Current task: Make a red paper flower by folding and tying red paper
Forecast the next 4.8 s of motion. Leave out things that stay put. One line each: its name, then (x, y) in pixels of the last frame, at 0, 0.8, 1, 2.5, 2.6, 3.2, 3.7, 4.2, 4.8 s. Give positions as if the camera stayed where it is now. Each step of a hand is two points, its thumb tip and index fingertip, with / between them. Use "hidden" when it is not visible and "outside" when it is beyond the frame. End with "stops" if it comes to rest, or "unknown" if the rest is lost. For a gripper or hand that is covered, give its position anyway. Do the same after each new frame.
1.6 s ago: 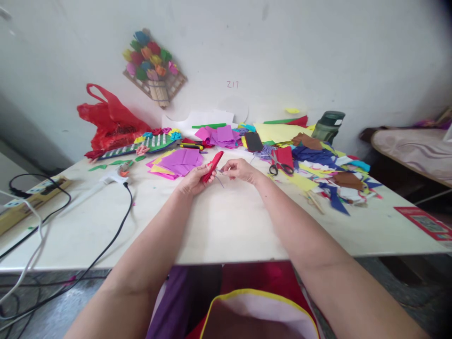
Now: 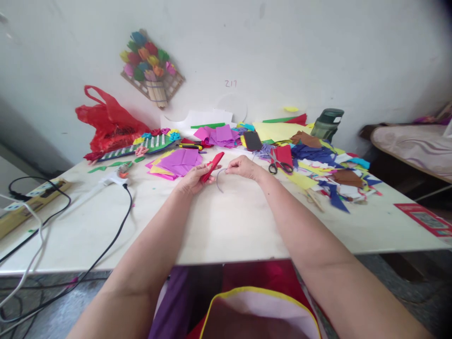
folded red paper strip: (213, 167) (218, 172) (218, 174) (229, 180) (229, 179) (219, 165) stops
thin purple string: (219, 173) (221, 179) (221, 181) (227, 181) (226, 179) (222, 176) stops
left hand: (211, 168)/(216, 166) (219, 173)/(219, 174) (221, 173)/(219, 177) (230, 182)/(227, 186) (229, 181)/(226, 185) (218, 169)/(220, 168) stops
right hand: (226, 173)/(229, 175) (230, 167)/(233, 170) (231, 167)/(234, 168) (229, 175)/(231, 175) (230, 174)/(231, 176) (225, 167)/(223, 167) (224, 168)/(222, 172) stops

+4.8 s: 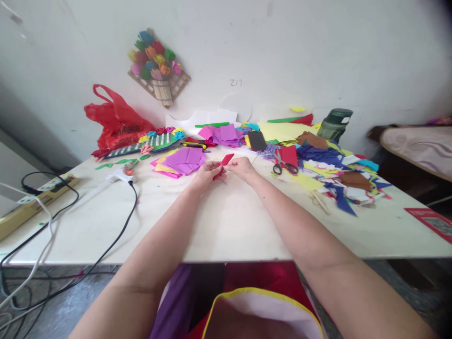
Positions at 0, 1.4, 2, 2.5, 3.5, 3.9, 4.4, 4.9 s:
folded red paper strip: (222, 166) (218, 165) (229, 176) (235, 181) (223, 166) (223, 170) (223, 173) (224, 175)
thin purple string: (225, 173) (222, 172) (228, 177) (234, 181) (224, 171) stops
left hand: (224, 167)/(224, 165) (221, 165)/(219, 165) (232, 178)/(229, 181) (234, 183)/(237, 183) (223, 168)/(224, 167) (217, 159)/(224, 167) (219, 163)/(227, 170) (224, 177)/(225, 172)
right hand: (224, 167)/(228, 171) (224, 171)/(223, 175) (227, 169)/(227, 171) (234, 175)/(235, 175) (227, 166)/(229, 168) (225, 169)/(230, 171) (225, 173)/(229, 174) (227, 174)/(233, 174)

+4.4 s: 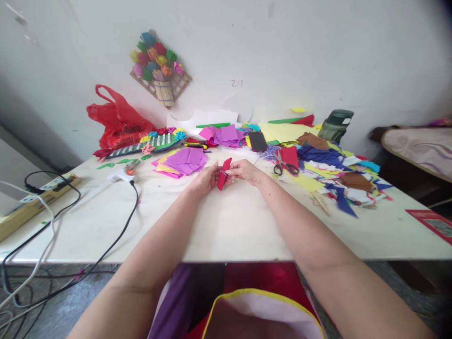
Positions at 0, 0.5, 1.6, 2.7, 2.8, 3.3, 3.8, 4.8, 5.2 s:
thin purple string: (225, 172) (226, 173) (227, 175) (226, 179) (226, 179) (225, 177) (225, 174) (242, 185) (242, 185)
left hand: (220, 164)/(228, 170) (224, 177)/(225, 173) (225, 171)/(227, 173) (224, 169)/(223, 169) (224, 169)/(222, 169) (223, 168)/(223, 168) (222, 167)/(225, 168) (226, 174)/(224, 172) (227, 174)/(225, 171)

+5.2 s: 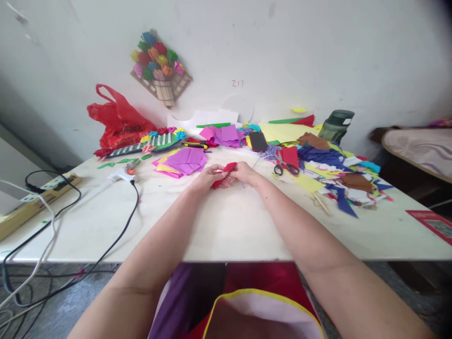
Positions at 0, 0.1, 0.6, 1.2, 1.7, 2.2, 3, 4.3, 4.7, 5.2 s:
thin purple string: (242, 185) (240, 183) (236, 179) (233, 179) (233, 180) (232, 180) (231, 178) (226, 175) (227, 174) (225, 171)

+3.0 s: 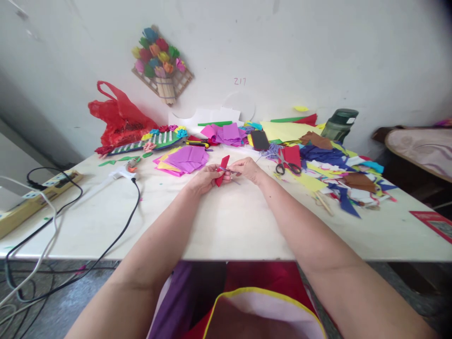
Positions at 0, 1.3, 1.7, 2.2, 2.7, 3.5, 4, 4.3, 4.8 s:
thin purple string: (232, 177) (227, 174) (228, 172) (227, 170) (226, 168) (226, 168) stops

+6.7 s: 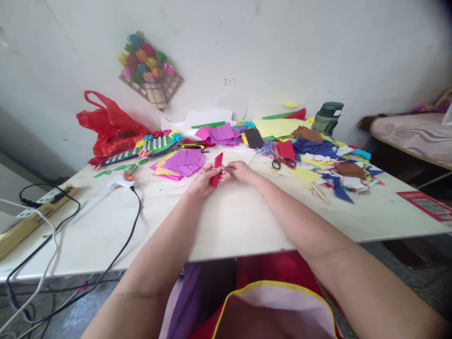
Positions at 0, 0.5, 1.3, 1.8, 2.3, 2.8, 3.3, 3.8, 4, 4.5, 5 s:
thin purple string: (225, 169) (226, 169) (229, 176) (229, 179) stops
right hand: (226, 170)/(227, 174) (236, 150)/(237, 156) (234, 151)/(236, 157) (225, 168)/(225, 166) (223, 171)/(223, 168) (222, 171)/(223, 168) (221, 170)/(224, 167) (219, 169)/(225, 168) (224, 166)/(226, 166) (227, 160)/(228, 162) (223, 170)/(220, 170)

